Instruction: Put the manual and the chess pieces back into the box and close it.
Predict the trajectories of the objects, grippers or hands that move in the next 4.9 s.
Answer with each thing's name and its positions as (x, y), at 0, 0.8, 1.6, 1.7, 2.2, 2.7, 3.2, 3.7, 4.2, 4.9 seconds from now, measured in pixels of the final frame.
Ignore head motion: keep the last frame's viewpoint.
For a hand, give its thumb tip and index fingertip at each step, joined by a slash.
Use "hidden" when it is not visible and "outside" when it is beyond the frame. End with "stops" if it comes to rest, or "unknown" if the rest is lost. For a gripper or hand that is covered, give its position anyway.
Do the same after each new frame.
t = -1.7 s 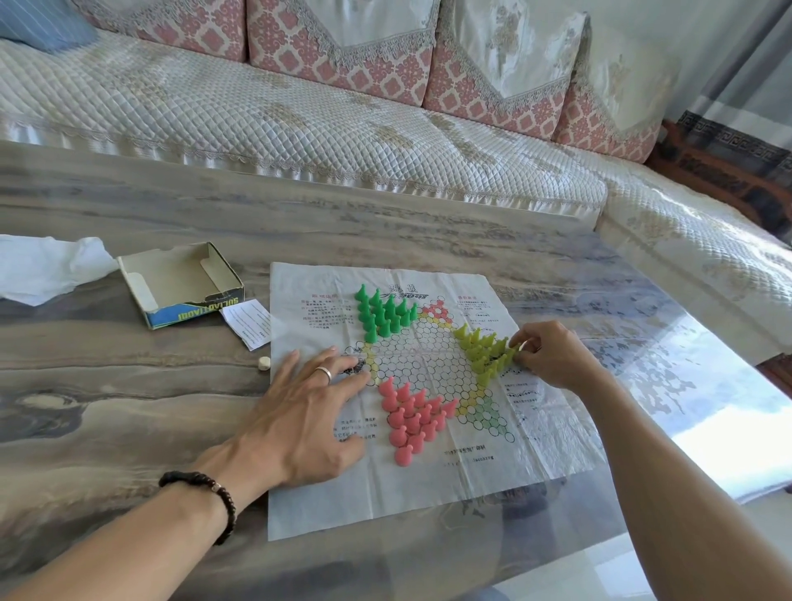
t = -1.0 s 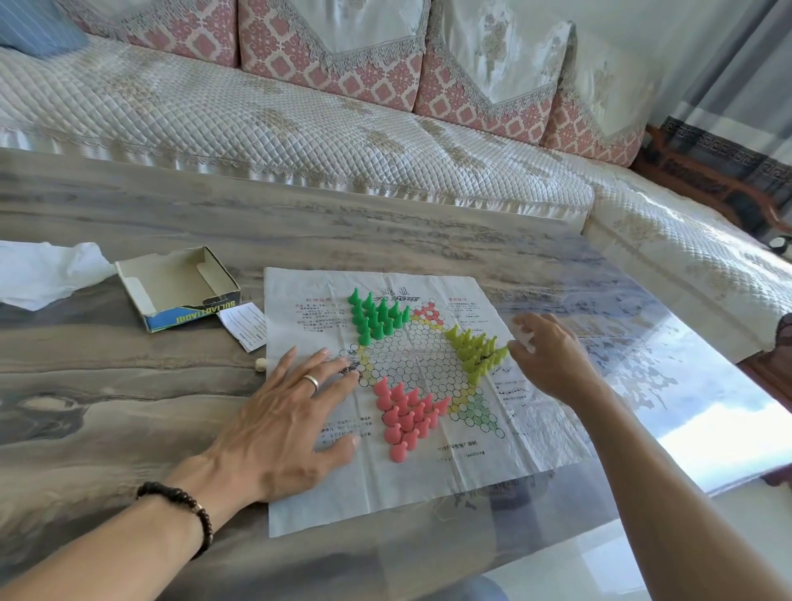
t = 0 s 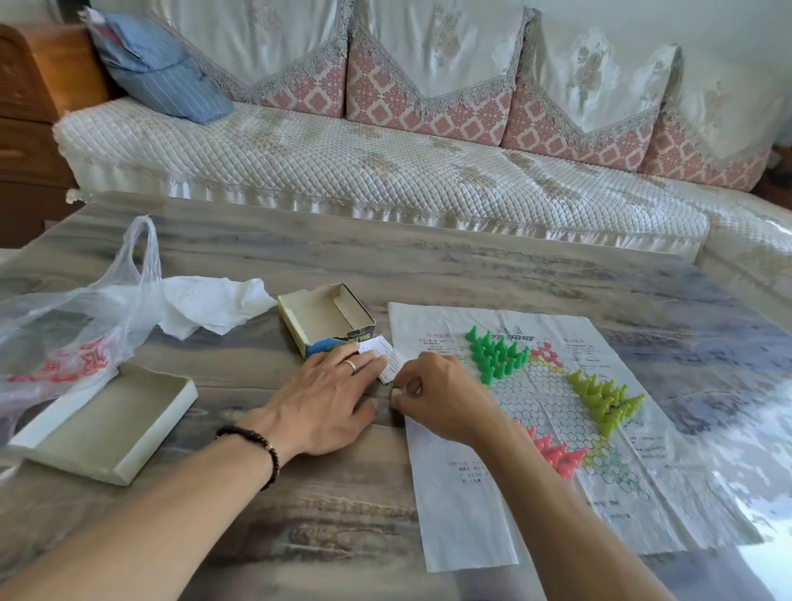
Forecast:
small white paper manual: (382, 357) (351, 402) (358, 433) (359, 434) (223, 406) (65, 451) (231, 443) (231, 443) (231, 443) hidden
small white die: (397, 393) (391, 411) (386, 412) (390, 419) (289, 397) (289, 400) (289, 402) (289, 405) hidden hidden
plain cardboard box base: (106, 421) (106, 421) (106, 421) (106, 421) (106, 421) (106, 421) (235, 444) (261, 429) (229, 470) (229, 470)
colorful printed box lid: (325, 318) (325, 318) (325, 318) (325, 318) (325, 318) (325, 318) (325, 318) (325, 323) (311, 380) (284, 441)
left hand: (378, 396)/(384, 356) (361, 420)/(338, 361) (366, 423)/(344, 392) (366, 427)/(348, 404) (226, 376)/(223, 365) (86, 419)/(83, 394) (233, 396)/(230, 380) (254, 408)/(251, 361) (278, 343)/(273, 325) (238, 331)/(272, 356)
right hand: (399, 392)/(393, 386) (391, 406)/(390, 404) (389, 407)/(385, 408) (393, 414)/(389, 413) (292, 393)/(288, 397) (149, 407)/(149, 410) (275, 393)/(272, 377) (360, 335)/(357, 336) (331, 354)/(335, 328) (304, 404)/(294, 375)

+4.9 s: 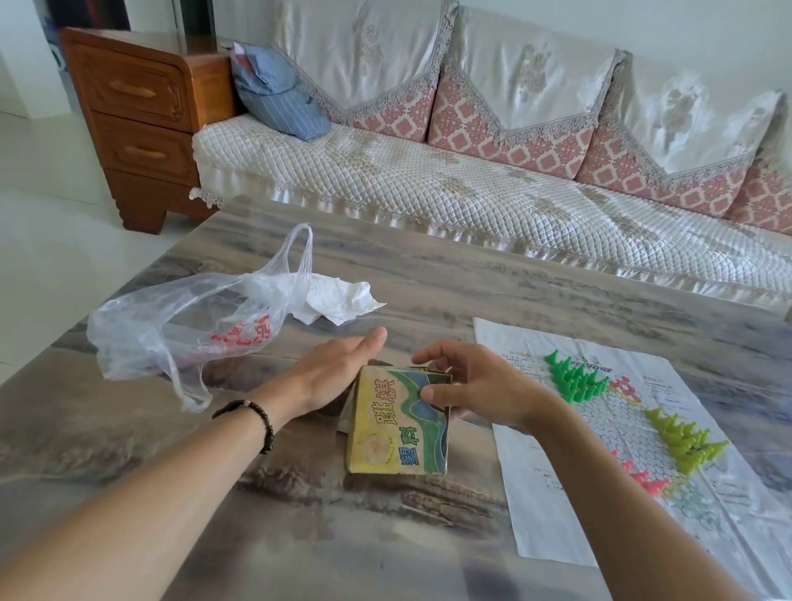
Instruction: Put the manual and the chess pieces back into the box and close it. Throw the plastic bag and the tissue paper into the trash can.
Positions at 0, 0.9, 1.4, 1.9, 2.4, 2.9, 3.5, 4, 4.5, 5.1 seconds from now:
colorful printed box lid: (398, 420) (404, 416) (403, 421) (392, 432) (158, 457) (92, 378) (65, 363) (65, 363) (65, 363) hidden
clear plastic bag with red print: (198, 325) (198, 325) (198, 325) (198, 325) (198, 325) (198, 325) (209, 275) (230, 277) (420, 269) outside
white tissue paper: (337, 299) (337, 299) (337, 299) (337, 299) (337, 299) (337, 299) (317, 295) (308, 288) (527, 275) outside
left hand: (389, 322)/(388, 349) (406, 386)/(393, 385) (406, 382)/(391, 355) (378, 489)/(382, 378) (137, 525)/(166, 398) (44, 429)/(93, 339) (255, 308)/(241, 276) (242, 300)/(235, 309) (400, 295)/(402, 304) outside
right hand: (421, 391)/(413, 366) (425, 390)/(416, 360) (422, 381)/(428, 364) (399, 479)/(401, 381) (127, 528)/(180, 410) (22, 431)/(121, 344) (307, 310)/(327, 288) (347, 299)/(340, 300) (596, 321)/(594, 341) unknown

